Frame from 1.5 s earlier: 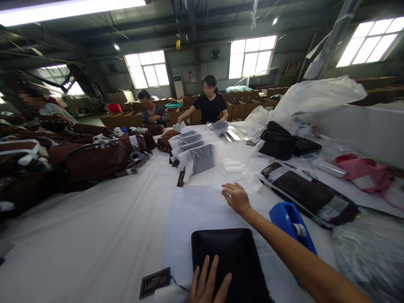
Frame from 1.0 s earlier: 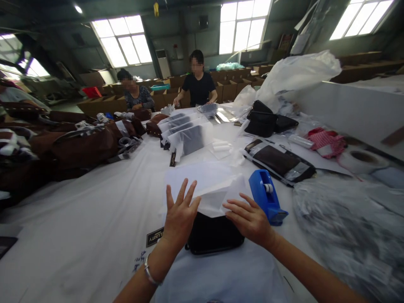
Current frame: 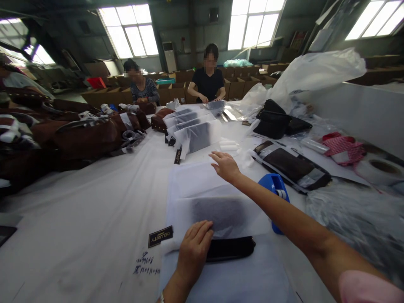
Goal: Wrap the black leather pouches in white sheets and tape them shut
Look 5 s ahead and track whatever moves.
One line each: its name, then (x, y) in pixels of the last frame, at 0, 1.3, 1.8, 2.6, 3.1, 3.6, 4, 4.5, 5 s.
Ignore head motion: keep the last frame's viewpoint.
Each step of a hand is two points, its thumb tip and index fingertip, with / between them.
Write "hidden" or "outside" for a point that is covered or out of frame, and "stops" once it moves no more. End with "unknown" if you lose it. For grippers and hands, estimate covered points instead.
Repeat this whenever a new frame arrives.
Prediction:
white wrapping sheet: (218, 219) (221, 254) (222, 263) (225, 252) (220, 244) (217, 238) (223, 233) (219, 228) (221, 226)
left hand: (209, 235)/(214, 232) (224, 257)/(226, 235) (227, 254)/(224, 228) (218, 249)/(216, 244) unknown
right hand: (213, 167)/(208, 161) outside outside unknown

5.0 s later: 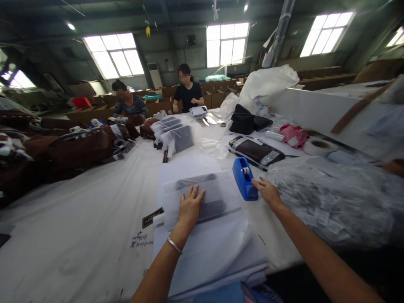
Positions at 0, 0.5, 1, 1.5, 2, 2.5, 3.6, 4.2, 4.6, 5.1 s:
white wrapping sheet: (201, 199) (200, 198) (200, 198) (198, 197) (200, 198) (199, 196) (199, 198) (197, 197) (191, 197) (193, 197)
strip of clear tape: hidden (253, 184) (259, 199) (222, 187) (205, 180) (207, 178) hidden hidden hidden hidden
strip of clear tape: hidden hidden hidden hidden hidden hidden (254, 195) (226, 188) (180, 190) (179, 184)
right hand: (253, 180)/(252, 184) (257, 186)/(256, 185) (260, 198)/(259, 198) (224, 189)/(225, 190) (209, 184)/(211, 180) (241, 164)/(242, 162) (256, 195)/(256, 196) (233, 189)/(227, 191) (185, 194)/(186, 195) (182, 190)/(183, 184)

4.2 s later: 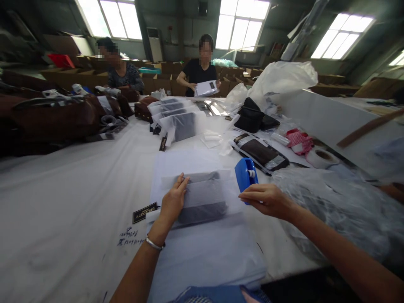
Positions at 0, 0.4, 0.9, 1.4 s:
strip of clear tape: (241, 198) (185, 193) (180, 182) (188, 181)
left hand: (183, 191)/(189, 177) (183, 189)/(183, 172) (180, 188)/(180, 169) (179, 178)/(181, 167)
right hand: (247, 200)/(239, 199) (190, 198)/(190, 197) (183, 188)/(184, 180) (203, 172)/(201, 167)

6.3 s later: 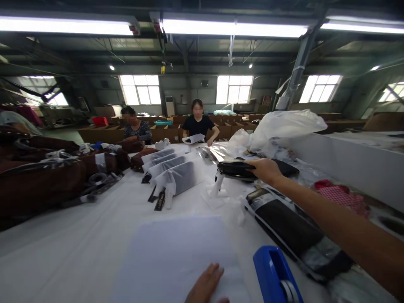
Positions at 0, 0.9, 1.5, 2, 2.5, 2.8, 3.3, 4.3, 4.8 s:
black leather pouch: (241, 170) outside outside outside stops
white wrapping sheet: (180, 261) (180, 261) (180, 261) (180, 261) (180, 261) (180, 261) outside outside outside
left hand: (227, 297)/(227, 273) outside outside outside outside outside outside outside outside
right hand: (247, 168)/(245, 163) outside outside unknown

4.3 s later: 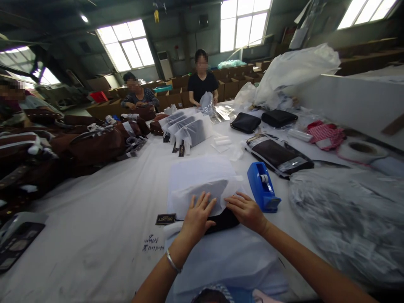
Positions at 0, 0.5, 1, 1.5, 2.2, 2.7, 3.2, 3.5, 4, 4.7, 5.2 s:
white wrapping sheet: (210, 199) (209, 203) (211, 202) (212, 218) (212, 213) stops
left hand: (214, 220)/(217, 200) (217, 227)/(221, 209) (217, 231)/(223, 218) (218, 230)/(219, 211) (218, 228)/(216, 214) (209, 219)/(210, 221) (205, 221)/(212, 215) (205, 222)/(212, 216) (204, 215)/(204, 217) (201, 203)/(200, 198) (212, 217)/(218, 207)
right hand: (233, 208)/(225, 208) (227, 213)/(220, 208) (242, 233)/(235, 226) (244, 275)/(234, 263) (231, 213)/(229, 216) (235, 218)/(234, 217) (234, 221)/(223, 206) (227, 214)/(220, 213) (228, 212)/(228, 210) (224, 204)/(225, 195) (225, 198)/(229, 190)

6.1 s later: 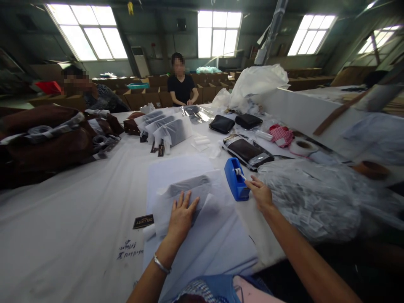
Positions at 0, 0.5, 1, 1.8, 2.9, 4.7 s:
strip of clear tape: (244, 178) (248, 198) (259, 194) (201, 185) (199, 188) hidden
right hand: (246, 180)/(245, 183) (249, 199)/(248, 200) (263, 195)/(258, 196) (202, 189)/(205, 186) (201, 192)/(204, 190) unknown

